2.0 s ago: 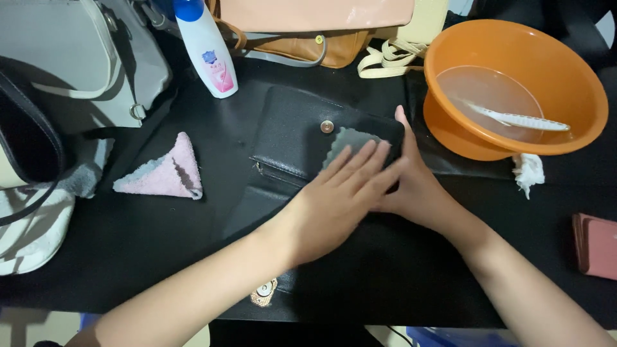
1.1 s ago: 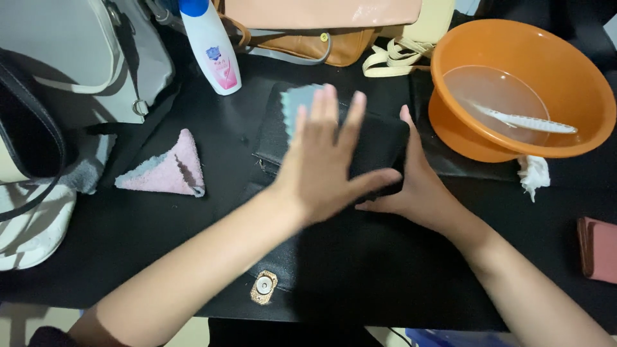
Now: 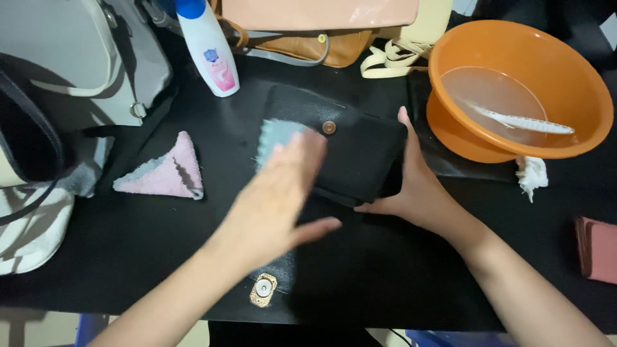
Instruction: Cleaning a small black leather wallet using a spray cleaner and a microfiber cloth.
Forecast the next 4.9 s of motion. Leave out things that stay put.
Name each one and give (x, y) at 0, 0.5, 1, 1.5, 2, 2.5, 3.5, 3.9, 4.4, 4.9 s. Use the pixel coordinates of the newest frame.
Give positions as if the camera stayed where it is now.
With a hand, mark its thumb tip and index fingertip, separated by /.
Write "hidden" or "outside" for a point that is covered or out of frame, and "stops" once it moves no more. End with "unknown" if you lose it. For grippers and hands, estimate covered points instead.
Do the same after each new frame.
gray-blue microfiber cloth: (283, 144) (355, 204) (238, 182) (268, 194) (327, 210) (330, 248) (266, 195) (268, 191) (312, 210) (307, 216)
black leather wallet: (320, 171) (308, 179) (309, 178) (309, 179) (308, 177) (310, 176) (309, 174) stops
left hand: (339, 223)/(320, 139) (345, 252)/(396, 229) (243, 193)/(210, 138) (258, 205)/(283, 171) (334, 226)/(351, 195) (319, 261)/(344, 223) (269, 221)/(270, 189) (277, 216)/(281, 182) (324, 229)/(333, 203) (301, 244)/(324, 211)
right hand: (357, 213)/(406, 111) (361, 209)/(401, 118) (357, 215)/(407, 108) (356, 214)/(404, 109) (356, 213)/(405, 110) (358, 212)/(407, 110) (359, 204)/(362, 139) stops

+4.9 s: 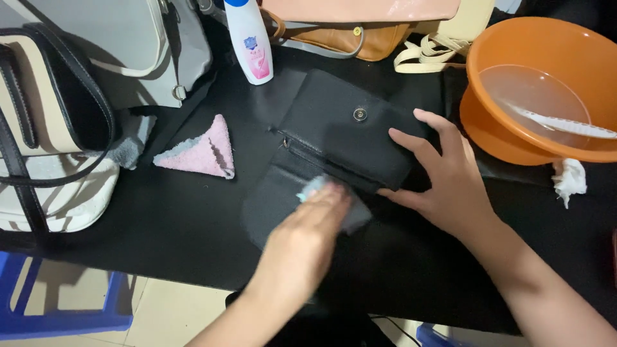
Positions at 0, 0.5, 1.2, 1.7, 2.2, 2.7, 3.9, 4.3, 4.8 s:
gray-blue microfiber cloth: (335, 201) (278, 171) (351, 217) (276, 201) (275, 216) (340, 262) (260, 203) (280, 176) (283, 170)
left hand: (327, 228)/(351, 198) (285, 198)/(286, 165) (338, 253)/(372, 220) (308, 251)/(295, 201) (339, 282)/(286, 215) (350, 319)/(357, 273) (299, 245)/(272, 197) (339, 212)/(288, 165) (335, 213)/(292, 163)

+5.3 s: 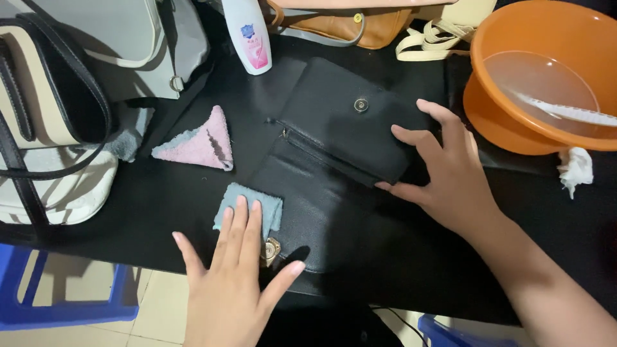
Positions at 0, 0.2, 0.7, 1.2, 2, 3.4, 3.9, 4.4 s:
gray-blue microfiber cloth: (249, 211) (259, 220) (313, 190) (309, 199) (327, 245) (351, 234) (404, 71) (383, 130)
black leather wallet: (334, 151) (333, 152) (333, 151) (333, 150) (334, 151) (333, 154) (336, 168) (341, 171)
left hand: (305, 259)/(259, 203) (319, 276)/(269, 213) (385, 247)/(323, 183) (366, 271)/(319, 198) (385, 338)/(348, 249) (357, 256)/(372, 229) (392, 77)/(388, 61) (364, 149)/(384, 112)
right hand: (385, 187)/(396, 130) (384, 185)/(396, 131) (384, 187)/(396, 131) (384, 185)/(396, 130) (385, 187)/(397, 131) (382, 192)/(415, 103) (379, 188)/(455, 86) (379, 192)/(444, 90)

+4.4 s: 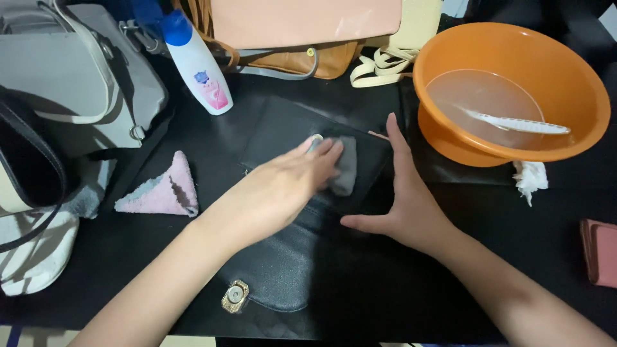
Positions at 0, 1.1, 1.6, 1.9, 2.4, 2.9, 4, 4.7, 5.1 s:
gray-blue microfiber cloth: (337, 164) (344, 157) (389, 123) (389, 111) (364, 131) (356, 137) (349, 137) (249, 80) (284, 131)
black leather wallet: (307, 204) (283, 192) stops
left hand: (322, 183)/(335, 146) (297, 149)/(330, 131) (254, 133)/(305, 97) (338, 201)/(351, 132) (292, 161)/(335, 127) (265, 124)/(282, 95) (275, 155)/(305, 120) (247, 93)/(247, 81) (276, 144)/(282, 139)
right hand: (345, 222)/(392, 118) (382, 245)/(364, 177) (440, 189)/(416, 137) (424, 153)/(405, 118) (384, 173)/(366, 143) (367, 190)/(355, 169) (349, 213)/(339, 167) (397, 188)/(361, 181) (352, 218)/(346, 183)

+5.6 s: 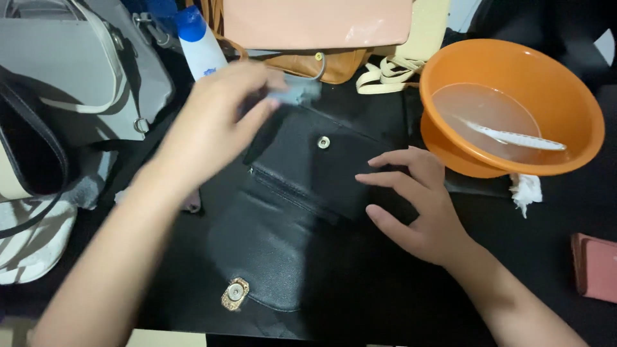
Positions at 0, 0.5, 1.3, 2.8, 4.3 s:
gray-blue microfiber cloth: (295, 93) (335, 182) (371, 164) (308, 114) (333, 193)
left hand: (282, 125)/(293, 121) (309, 178)/(322, 186) (349, 165)/(355, 165) (287, 101)/(295, 101) (316, 190)/(322, 190)
right hand: (371, 208)/(361, 183) (375, 200)/(365, 179) (410, 168)/(428, 127) (411, 165)/(418, 135) (411, 164)/(411, 138)

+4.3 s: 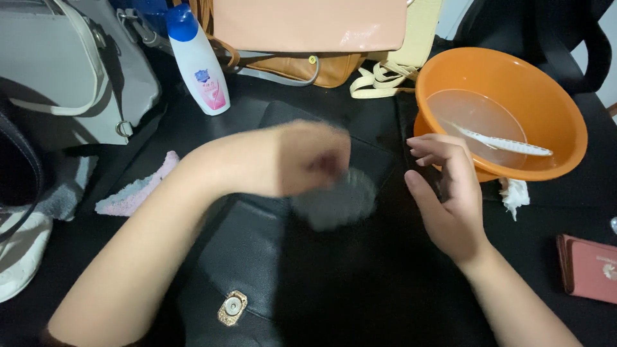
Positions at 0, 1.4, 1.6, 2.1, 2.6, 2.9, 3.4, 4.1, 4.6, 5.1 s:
gray-blue microfiber cloth: (335, 200) (394, 167) (400, 243) (383, 136) (394, 191) (390, 167) (404, 175) (391, 177) (376, 136) (391, 152)
left hand: (317, 196)/(323, 197) (375, 170)/(384, 164) (382, 216)/(387, 212) (359, 126)/(366, 130) (400, 173)/(397, 167) (388, 145)/(388, 141) (410, 191)/(420, 156) (384, 139)/(405, 145) (354, 95)/(380, 100) (374, 122)/(393, 126)
right hand: (412, 170)/(412, 144) (414, 175)/(413, 151) (422, 175)/(415, 152) (424, 171)/(417, 149) (401, 200)/(412, 148) (412, 177)/(420, 139) (419, 178)/(431, 134) (419, 172)/(423, 155) (416, 165)/(402, 165) (433, 155)/(417, 138)

